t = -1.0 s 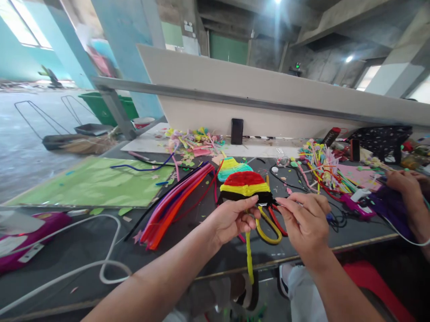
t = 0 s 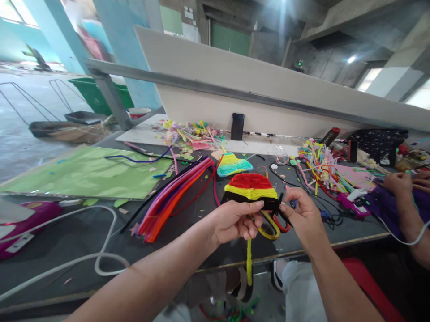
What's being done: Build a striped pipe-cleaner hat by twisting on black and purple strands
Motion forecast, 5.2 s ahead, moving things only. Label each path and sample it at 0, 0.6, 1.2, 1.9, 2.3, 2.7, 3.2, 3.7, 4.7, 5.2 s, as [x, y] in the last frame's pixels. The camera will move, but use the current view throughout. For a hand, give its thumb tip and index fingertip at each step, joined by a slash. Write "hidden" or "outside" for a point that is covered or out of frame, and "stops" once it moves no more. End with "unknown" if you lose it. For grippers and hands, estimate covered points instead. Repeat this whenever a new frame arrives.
red, yellow and black striped pipe-cleaner hat: [251, 191] [248, 189] [250, 191] [248, 190] [249, 189] [249, 190] [250, 186] [260, 186] [250, 191] [255, 192]
left hand: [261, 204]/[261, 220] [260, 201]/[262, 215] [261, 202]/[263, 215] [259, 201]/[260, 213] [259, 201]/[261, 212] [259, 201]/[261, 213] [262, 206]/[268, 202] [260, 205]/[262, 196] [271, 199]/[270, 204] [283, 192]/[280, 187]
right hand: [280, 205]/[282, 204] [274, 207]/[277, 204] [277, 207]/[277, 207] [273, 207]/[270, 205] [280, 206]/[277, 202] [276, 208]/[276, 204] [274, 200]/[274, 198] [273, 199]/[274, 199] [270, 204]/[270, 203] [271, 202]/[273, 203]

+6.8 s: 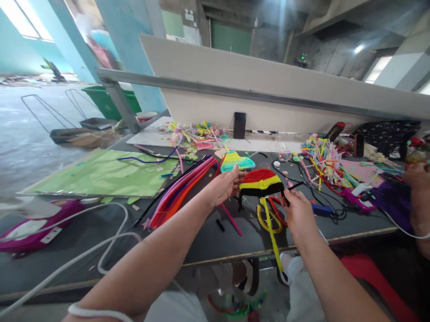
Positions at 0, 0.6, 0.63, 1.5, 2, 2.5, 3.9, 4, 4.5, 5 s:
red, yellow and black striped pipe-cleaner hat: [261, 183] [266, 181] [266, 181] [267, 181] [262, 182] [259, 185] [234, 205] [233, 206] [234, 206] [236, 203]
right hand: [284, 190]/[287, 194] [288, 190]/[290, 195] [287, 190]/[289, 195] [288, 190]/[290, 192] [285, 191]/[287, 194] [283, 194]/[285, 199] [269, 200]/[264, 203] [267, 202]/[264, 202] [268, 202]/[265, 201] [270, 200]/[267, 200]

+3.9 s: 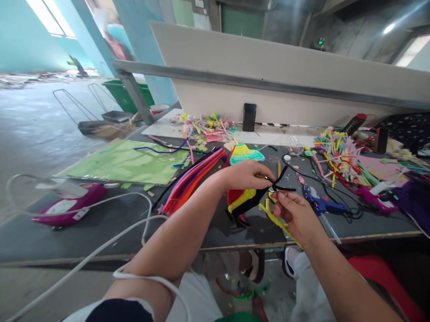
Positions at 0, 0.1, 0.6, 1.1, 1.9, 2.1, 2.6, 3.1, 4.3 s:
red, yellow and black striped pipe-cleaner hat: [243, 196] [242, 197] [243, 197] [245, 194] [248, 197] [247, 198] [257, 203] [248, 198] [249, 199]
left hand: [269, 184]/[276, 184] [268, 184]/[274, 185] [266, 184]/[272, 186] [272, 181]/[275, 181] [273, 184]/[276, 184] [273, 189]/[279, 188] [286, 197]/[289, 198] [274, 191]/[280, 192] [274, 189]/[280, 191]
right hand: [280, 194]/[274, 196] [278, 195]/[273, 195] [278, 195]/[275, 194] [280, 193]/[277, 193] [291, 193]/[285, 193] [310, 192]/[308, 183] [289, 195]/[290, 199] [306, 182]/[303, 181] [280, 196]/[281, 194]

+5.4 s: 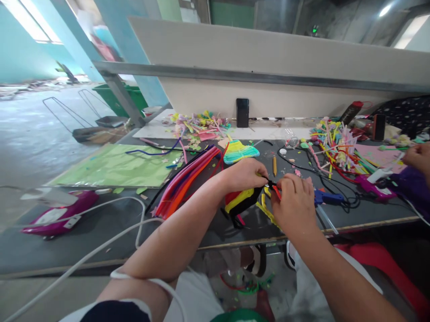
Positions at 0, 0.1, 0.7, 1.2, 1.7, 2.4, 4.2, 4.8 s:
red, yellow and black striped pipe-cleaner hat: [241, 196] [239, 195] [243, 196] [239, 202] [235, 203] [226, 202] [259, 168] [264, 181]
left hand: [263, 181]/[269, 184] [263, 181]/[268, 183] [263, 182]/[265, 184] [265, 194]/[268, 196] [262, 194]/[266, 197] [256, 195]/[260, 198] [252, 159]/[256, 160] unknown
right hand: [274, 192]/[275, 186] [272, 192]/[275, 186] [273, 191]/[270, 190] [273, 193]/[274, 194] [269, 193]/[267, 198] [275, 192]/[274, 191] [291, 175]/[284, 179] [280, 187]/[277, 185]

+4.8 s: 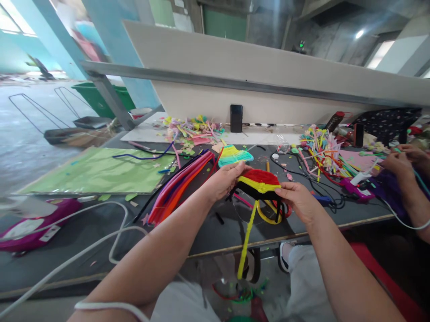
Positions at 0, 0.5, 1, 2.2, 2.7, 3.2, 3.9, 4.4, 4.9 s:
red, yellow and black striped pipe-cleaner hat: [259, 184] [264, 185] [264, 188] [277, 185] [280, 210] [285, 222] [287, 227] [285, 232] [291, 228]
right hand: [274, 191]/[271, 188] [282, 186]/[276, 185] [281, 184]/[277, 185] [290, 180]/[288, 180] [282, 190]/[276, 187] [269, 208]/[266, 210] [272, 215]/[268, 215] [269, 217]/[266, 216] [275, 210]/[273, 210]

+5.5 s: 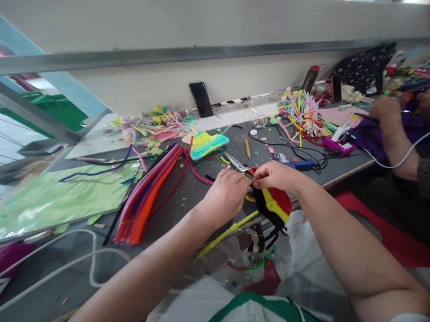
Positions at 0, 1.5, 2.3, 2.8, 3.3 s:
red, yellow and black striped pipe-cleaner hat: [272, 202] [243, 153] [238, 149] [241, 153] [241, 156]
left hand: [248, 188]/[248, 190] [217, 152]/[222, 160] [217, 153]/[219, 157] [225, 161]/[225, 164] [227, 167]/[222, 167]
right hand: [254, 188]/[254, 188] [262, 150]/[258, 150] [261, 152]/[260, 154] [260, 152]/[261, 154] [261, 153]/[265, 156]

